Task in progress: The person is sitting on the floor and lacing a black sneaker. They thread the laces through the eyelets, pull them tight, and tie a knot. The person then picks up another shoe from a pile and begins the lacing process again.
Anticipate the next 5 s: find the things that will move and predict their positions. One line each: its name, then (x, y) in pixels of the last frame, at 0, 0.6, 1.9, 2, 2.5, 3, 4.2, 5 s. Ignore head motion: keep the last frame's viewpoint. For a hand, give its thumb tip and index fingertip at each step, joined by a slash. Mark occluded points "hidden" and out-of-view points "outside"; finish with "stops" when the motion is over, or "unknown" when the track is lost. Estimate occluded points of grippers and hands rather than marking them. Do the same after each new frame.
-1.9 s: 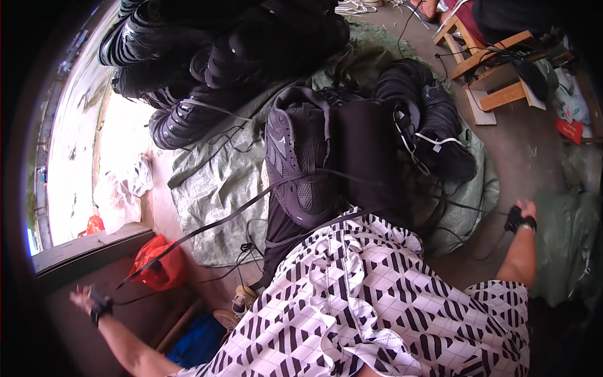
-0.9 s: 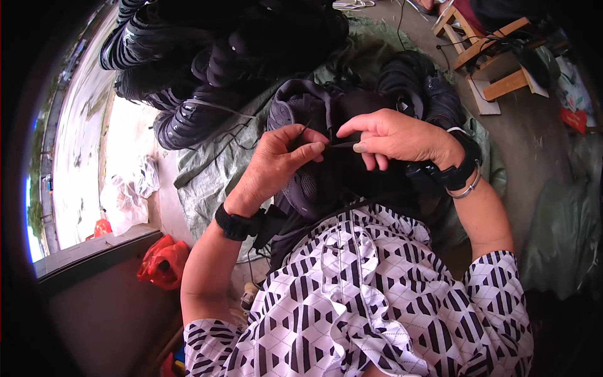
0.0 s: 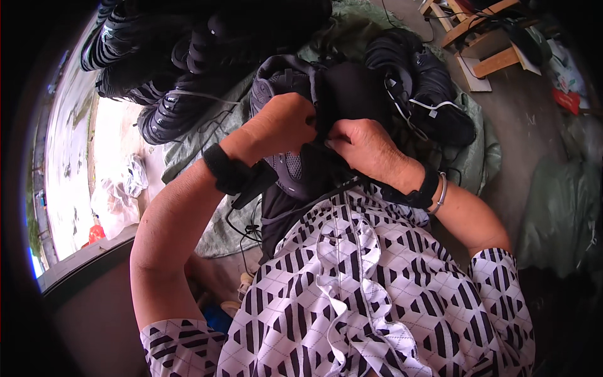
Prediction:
dark grey sneaker upper: (290, 127) (292, 124) (284, 128) (281, 130) (279, 136) (286, 137) (300, 124) (298, 123)
dark flat shoelace: (320, 140) (323, 136) (312, 138) (309, 138) (311, 138) (296, 107) (303, 139) (291, 139)
left hand: (310, 130)/(306, 132) (311, 132)/(306, 134) (306, 141)/(308, 139) (305, 137)/(305, 140) (305, 139)/(292, 138) (272, 113)/(280, 101) (280, 154)/(281, 153) (282, 146)/(281, 157)
right hand: (330, 143)/(333, 141) (328, 141)/(328, 141) (324, 146)/(323, 132) (321, 149)/(321, 131) (318, 146)/(316, 135) (298, 114)/(287, 96) (345, 148)/(351, 156) (297, 123)/(295, 137)

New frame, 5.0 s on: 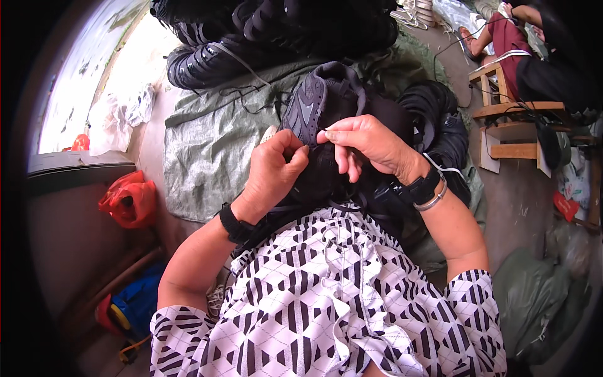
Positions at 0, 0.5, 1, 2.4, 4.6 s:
dark flat shoelace: (318, 144) (320, 137) (309, 143) (342, 86) (401, 114)
left hand: (306, 147)/(300, 156) (307, 145)/(301, 145) (300, 155)/(293, 150) (326, 117)/(329, 92) (380, 114)/(378, 131)
right hand: (332, 133)/(322, 144) (332, 138)/(320, 145) (312, 137)/(308, 150) (357, 65)/(361, 67) (542, 67)/(530, 51)

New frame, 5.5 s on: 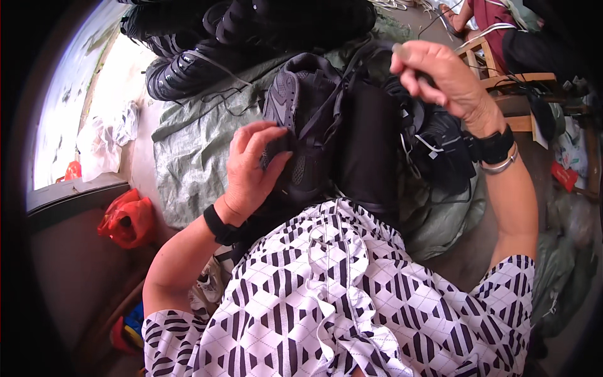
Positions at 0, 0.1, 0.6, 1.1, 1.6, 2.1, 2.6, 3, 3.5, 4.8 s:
dark flat shoelace: (325, 106) (323, 109) (330, 130) (322, 144) (329, 105) (342, 83) (332, 84) (334, 86) (340, 92) (349, 65)
left hand: (289, 158)/(282, 129) (293, 160)/(301, 148) (310, 147)/(312, 142) (308, 149)/(311, 136) (292, 147)/(296, 139) (294, 167)/(294, 159) (312, 145)/(311, 138) (313, 141)/(313, 137) (311, 148)/(313, 140) (308, 163)/(313, 159)
right hand: (396, 51)/(396, 72) (364, 103)/(372, 117) (335, 151)/(335, 143) (331, 149)/(338, 143) (384, 59)/(373, 80) outside/(402, 12) outside outside (374, 21)/(363, 41) unknown

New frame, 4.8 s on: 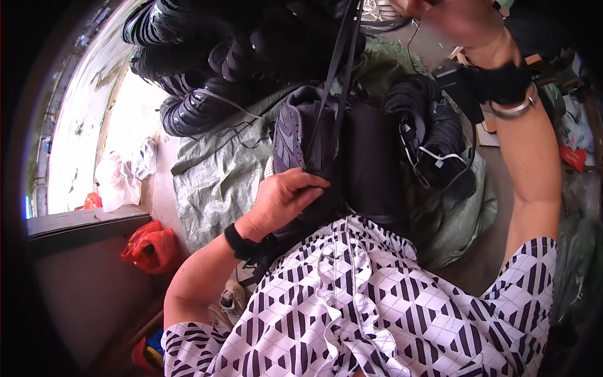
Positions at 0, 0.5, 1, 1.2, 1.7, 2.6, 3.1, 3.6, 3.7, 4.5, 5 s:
dark flat shoelace: (332, 94) (339, 97) (296, 167) (306, 163) (324, 154) (316, 163) (319, 164) (313, 152) (315, 151) (320, 145) (327, 157)
left hand: (317, 184)/(322, 180) (249, 106)/(261, 113) (101, 189)/(102, 195) (86, 219)/(91, 219) (277, 132)/(285, 137) (292, 163)/(294, 169) (299, 156)/(292, 161) (290, 164)/(299, 152) (287, 168)/(297, 156) (326, 152)/(320, 144) (325, 166)/(312, 156)
right hand: outside (454, 47)/(435, 51) (476, 159)/(474, 159) (493, 171)/(490, 166) (369, 127)/(360, 116) (341, 163)/(350, 168) (348, 163)/(347, 163) (341, 163)/(339, 161) (341, 165)/(338, 161) (337, 164)/(335, 160) (342, 168)/(347, 164)

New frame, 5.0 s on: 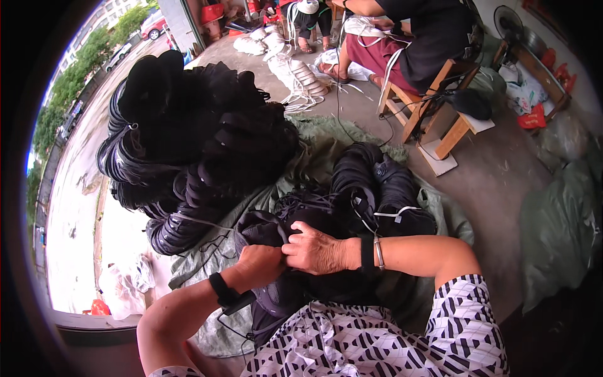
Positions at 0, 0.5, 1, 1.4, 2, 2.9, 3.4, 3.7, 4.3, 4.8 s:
dark grey sneaker upper: (271, 264) (269, 261) (279, 254) (279, 254) (281, 255) (272, 260) stops
dark flat shoelace: (284, 259) (255, 274) (268, 268) (266, 264) (274, 264) (268, 262) (267, 262) (269, 262) stops
left hand: (285, 267)/(274, 261) (243, 247)/(243, 248) (107, 298)/(106, 294) (173, 265)/(174, 258) (261, 276)/(254, 272) (198, 244)/(204, 240) (171, 247)/(175, 237) (180, 264)/(184, 259) (247, 260)/(251, 257) (253, 261)/(256, 268)
right hand: (296, 265)/(299, 261) (253, 276)/(259, 277) (495, 142)/(492, 139) (377, 174)/(373, 177) (324, 204)/(324, 213) (293, 258)/(291, 258) (297, 231)/(293, 231) (315, 257)/(320, 262) (302, 227)/(302, 225) (295, 253)/(297, 252)

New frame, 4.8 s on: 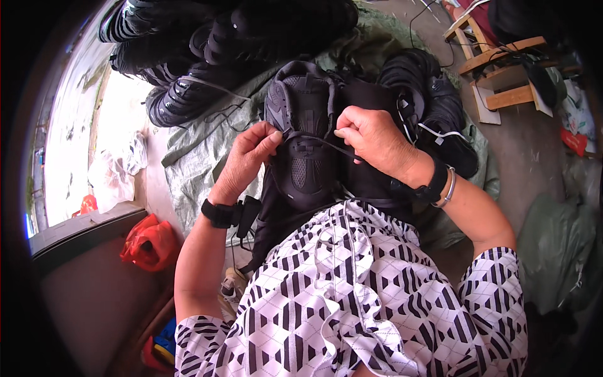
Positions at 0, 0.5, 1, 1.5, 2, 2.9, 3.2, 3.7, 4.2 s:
dark flat shoelace: (306, 137) (305, 137) (310, 138) (306, 130) (301, 130) (323, 103) (288, 136) (301, 140) (296, 132)
left hand: (279, 133)/(279, 143) (283, 135)/(283, 145) (286, 130)/(276, 131) (283, 139)/(295, 123) (297, 140)/(288, 134) (333, 120)/(332, 114) (225, 65)/(247, 81) (178, 132)/(196, 151) (256, 141)/(250, 135)
right hand: (339, 133)/(341, 133) (342, 133)/(339, 132) (339, 136)/(341, 133) (333, 137)/(333, 135) (325, 141)/(321, 133) (381, 7)/(354, 59) (453, 42)/(434, 45) (486, 89)/(479, 89) (337, 103)/(340, 110)

